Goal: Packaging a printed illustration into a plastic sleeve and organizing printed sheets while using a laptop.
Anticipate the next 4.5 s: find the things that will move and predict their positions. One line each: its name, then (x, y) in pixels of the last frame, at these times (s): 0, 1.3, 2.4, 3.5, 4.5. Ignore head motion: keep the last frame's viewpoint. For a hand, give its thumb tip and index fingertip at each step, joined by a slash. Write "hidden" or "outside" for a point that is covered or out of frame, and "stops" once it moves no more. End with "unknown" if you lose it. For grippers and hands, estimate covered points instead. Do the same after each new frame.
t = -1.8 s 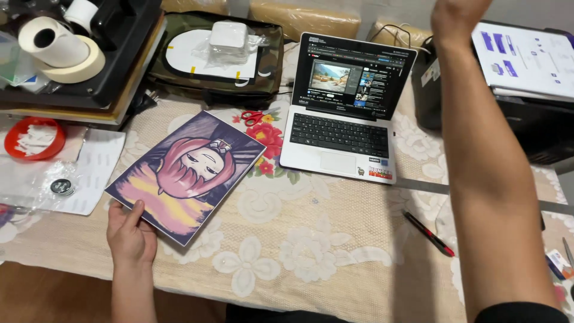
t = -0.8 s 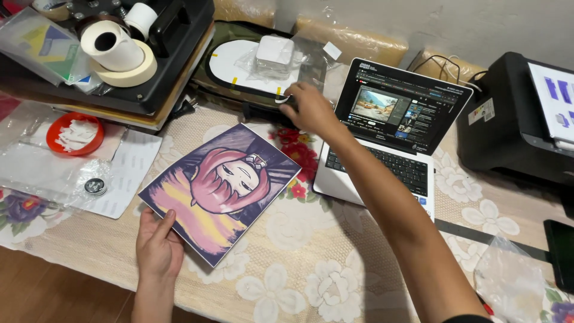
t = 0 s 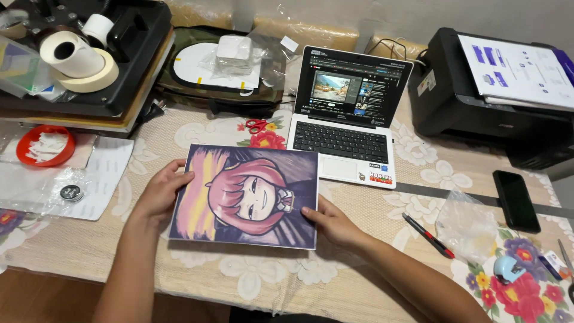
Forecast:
pink-haired anime girl print: (247, 196) (216, 182) stops
left hand: (189, 175)/(190, 164) (257, 207)/(243, 174) (308, 235)/(313, 216) (342, 238)/(344, 233) (335, 229)/(339, 225)
right hand: (300, 206)/(296, 196) (459, 120)/(461, 127) (425, 140)/(442, 117) (337, 183)/(337, 164) (338, 183)/(340, 166)

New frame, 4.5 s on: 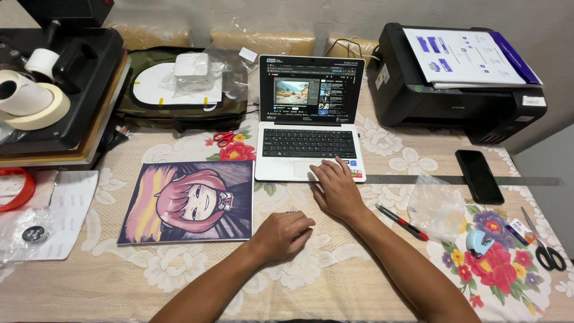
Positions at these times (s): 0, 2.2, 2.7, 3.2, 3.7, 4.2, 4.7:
right hand: (310, 184)/(310, 168) (309, 185)/(307, 168) (301, 222)/(301, 217) (309, 188)/(305, 172) (311, 178)/(312, 160) (311, 179)/(310, 160) (309, 181)/(306, 165)

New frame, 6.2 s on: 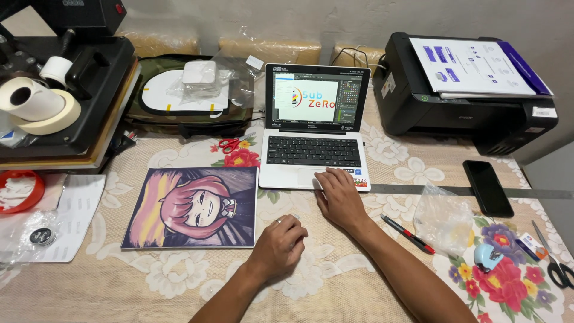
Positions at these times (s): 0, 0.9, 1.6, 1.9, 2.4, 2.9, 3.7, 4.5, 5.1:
left hand: (299, 239)/(304, 236) (300, 239)/(304, 236) (300, 239)/(304, 237) (300, 239)/(304, 238) (300, 239)/(304, 237) (301, 239)/(305, 237) (196, 211)/(189, 203) (173, 263)/(176, 256) (173, 265)/(177, 262)
right hand: (315, 190)/(315, 175) (315, 190)/(315, 174) (315, 191)/(314, 174) (315, 190)/(315, 173) (315, 191)/(314, 174) (316, 191)/(316, 173) (297, 211)/(293, 193) (221, 190)/(228, 164) (206, 180)/(235, 167)

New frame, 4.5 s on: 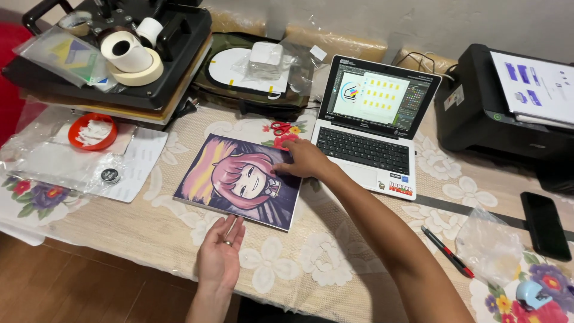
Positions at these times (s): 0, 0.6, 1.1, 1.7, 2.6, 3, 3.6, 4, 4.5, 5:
pink-haired anime girl print: (240, 181) (240, 180) (232, 180) (286, 180) (316, 201) (316, 205) (413, 236) (468, 257) (465, 255) (476, 254)
blank white board: hidden hidden hidden hidden (266, 201) (264, 199) (269, 199) (230, 165) (258, 171) (258, 171)
left hand: (223, 224)/(225, 219) (221, 225)/(224, 224) (216, 228)/(220, 224) (253, 206)/(254, 195) (282, 206)/(274, 188) (266, 205)/(268, 193) (226, 197)/(225, 186) (198, 152)/(199, 146) (309, 203)/(301, 177) (410, 256)/(407, 250)
right hand: (272, 167)/(281, 145) (259, 156)/(286, 150) (256, 149)/(271, 144) (323, 167)/(329, 163) (357, 225)/(361, 217) (353, 224)/(354, 217) (461, 257)/(463, 251) (517, 282)/(516, 274) (500, 298)/(520, 281) (412, 291)/(420, 275)

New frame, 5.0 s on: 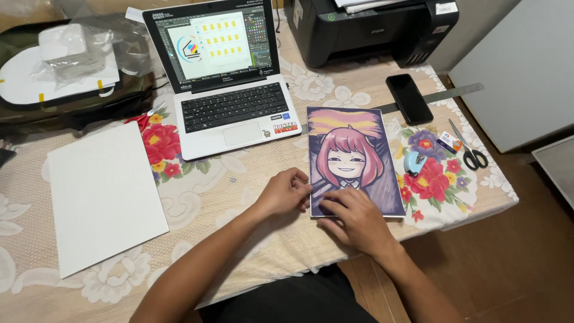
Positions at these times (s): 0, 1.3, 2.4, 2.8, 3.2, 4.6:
right hand: (320, 220)/(321, 203) (318, 208)/(321, 192) (330, 190)/(328, 188) (329, 187)/(329, 189) (333, 188)/(327, 193) (324, 198)/(326, 198)

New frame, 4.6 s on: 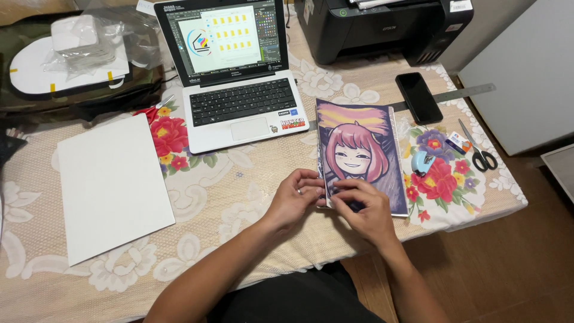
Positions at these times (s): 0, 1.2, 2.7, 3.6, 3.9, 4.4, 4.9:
pink-haired anime girl print: (360, 157) (274, 183) (129, 165) (131, 193) stops
left hand: (322, 190)/(318, 176) (240, 188)/(237, 183) (85, 188)/(79, 182) (81, 201)/(68, 200) stops
right hand: (332, 197)/(334, 196) (240, 263)/(237, 247) (259, 154)/(253, 129) (239, 145)/(243, 122) (238, 143)/(239, 125) stops

